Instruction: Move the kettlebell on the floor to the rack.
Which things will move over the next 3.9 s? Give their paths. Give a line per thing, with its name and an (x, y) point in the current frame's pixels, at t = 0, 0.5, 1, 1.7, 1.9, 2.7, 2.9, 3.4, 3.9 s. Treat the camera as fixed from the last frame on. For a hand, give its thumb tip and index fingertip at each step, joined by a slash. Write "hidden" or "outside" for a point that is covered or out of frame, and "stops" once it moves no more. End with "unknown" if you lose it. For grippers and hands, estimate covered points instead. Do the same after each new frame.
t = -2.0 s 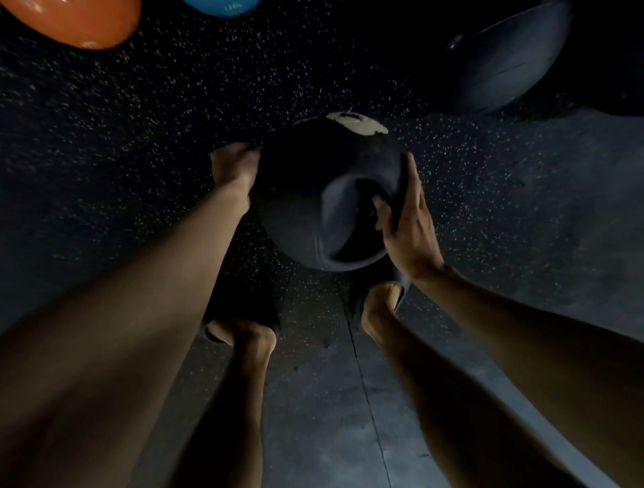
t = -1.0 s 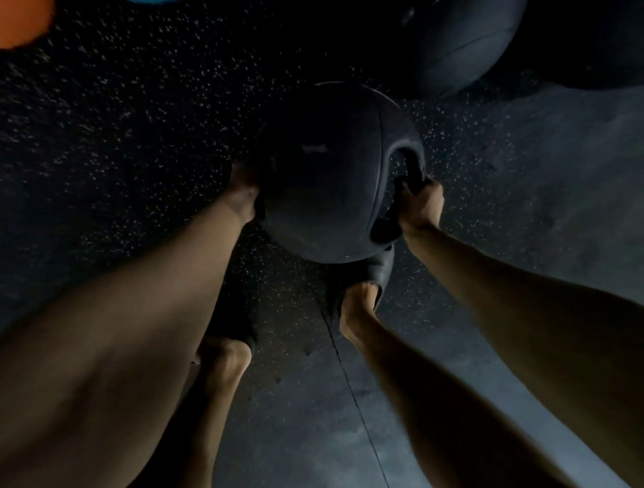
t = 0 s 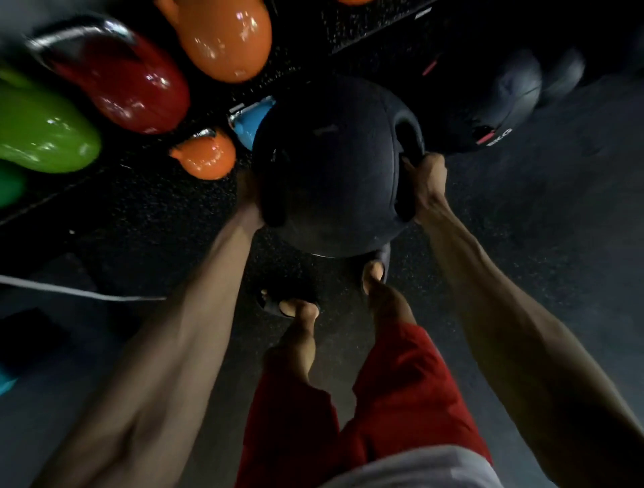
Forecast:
black dual-handle medicine ball: (337, 167) outside hidden hidden hidden hidden hidden hidden hidden

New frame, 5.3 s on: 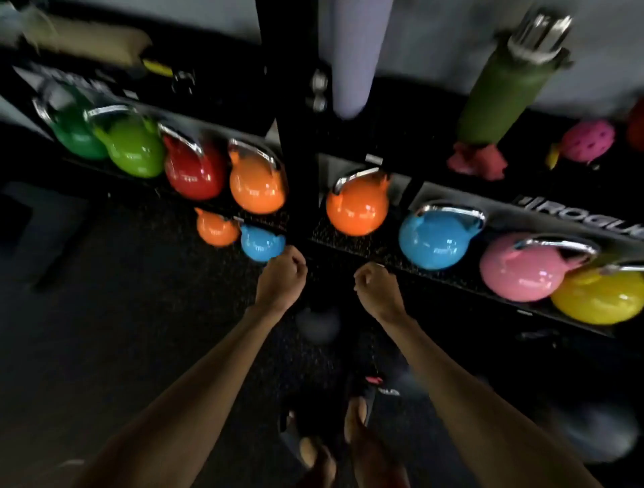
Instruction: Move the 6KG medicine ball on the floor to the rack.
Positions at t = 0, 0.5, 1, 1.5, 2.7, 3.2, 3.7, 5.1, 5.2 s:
black 6KG slam ball: (319, 322) (319, 322) (319, 322) (312, 323) (312, 335) (317, 350) (323, 330) hidden hidden
left hand: (301, 270)/(303, 270) (301, 323)/(302, 324) (311, 304)/(300, 304) (297, 317)/(292, 313) (300, 322)/(289, 330) (304, 337)/(296, 342) (304, 307)/(294, 304) unknown
right hand: (358, 281)/(353, 286) (342, 331)/(342, 333) (340, 306)/(349, 306) (336, 314)/(340, 318) (333, 324)/(334, 336) (348, 339)/(351, 346) (369, 323)/(366, 328) unknown

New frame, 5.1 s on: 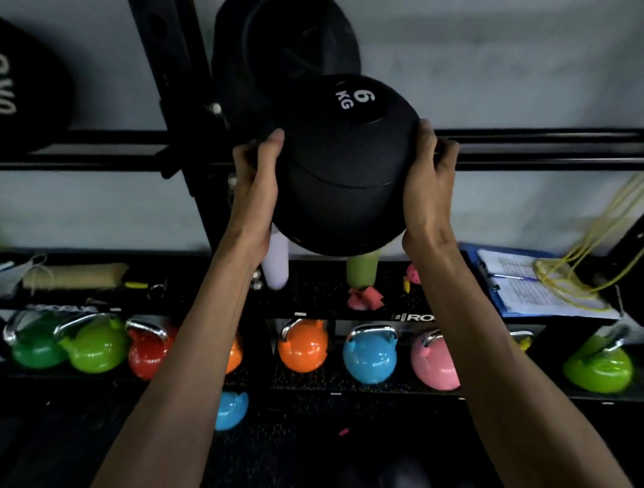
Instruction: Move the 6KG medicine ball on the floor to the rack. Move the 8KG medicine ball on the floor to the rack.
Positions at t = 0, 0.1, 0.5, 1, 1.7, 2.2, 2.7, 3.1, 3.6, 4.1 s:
black 6KG slam ball: (344, 165) (363, 149) (431, 84) (452, 72) (432, 92) (445, 97) hidden hidden hidden hidden
large black stitched wall ball with red tags: (392, 473) (392, 473) (392, 473) (392, 473) (392, 473) (392, 473) (392, 473) (392, 473) (392, 473) (379, 476)
left hand: (279, 135)/(275, 141) (301, 112)/(295, 120) (382, 47)/(360, 60) (398, 38)/(384, 38) (392, 56)/(386, 51) (389, 164)/(378, 151) (362, 381)/(357, 374) (377, 459)/(374, 458) (384, 484)/(367, 481) (382, 468)/(352, 470)
right hand: (425, 120)/(414, 138) (454, 98)/(438, 120) (519, 24)/(492, 52) (508, 29)/(474, 47) (484, 61)/(459, 69) (482, 131)/(476, 119) (408, 360)/(404, 363) (417, 430)/(410, 432) (410, 467)/(415, 456) (398, 467)/(407, 454)

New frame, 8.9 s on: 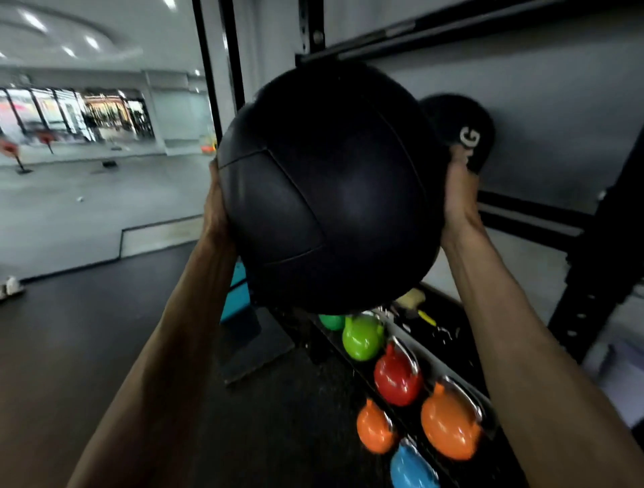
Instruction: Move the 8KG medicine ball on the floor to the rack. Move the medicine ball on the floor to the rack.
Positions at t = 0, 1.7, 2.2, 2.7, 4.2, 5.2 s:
large black stitched wall ball with red tags: (332, 188) hidden outside outside hidden hidden

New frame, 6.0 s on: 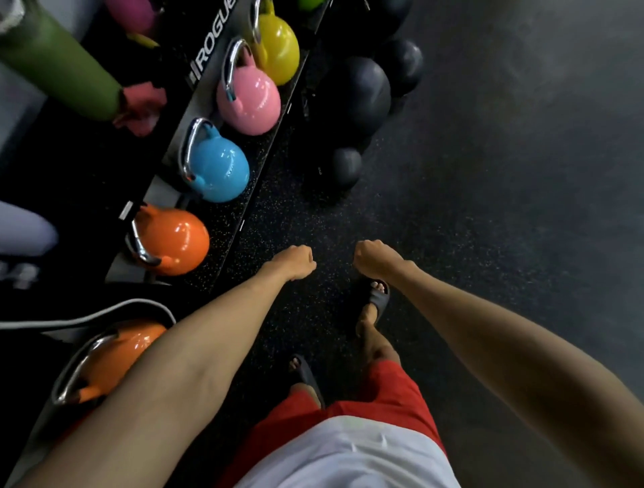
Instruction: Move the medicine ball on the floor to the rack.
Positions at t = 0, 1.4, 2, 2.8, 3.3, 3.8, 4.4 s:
small black ribbed slam ball: (340, 168) (340, 168) (340, 168) (342, 167) (343, 143) (312, 62) outside
left hand: (317, 258)/(310, 263) (353, 127)/(354, 135) (344, 161)/(344, 168) (327, 158)/(322, 176) (323, 135)/(325, 162) (287, 45)/(279, 87) outside
right hand: (362, 255)/(364, 262) (375, 110)/(381, 115) (354, 142)/(359, 146) (342, 143)/(353, 149) (336, 108)/(344, 116) (302, 8)/(307, 24) outside

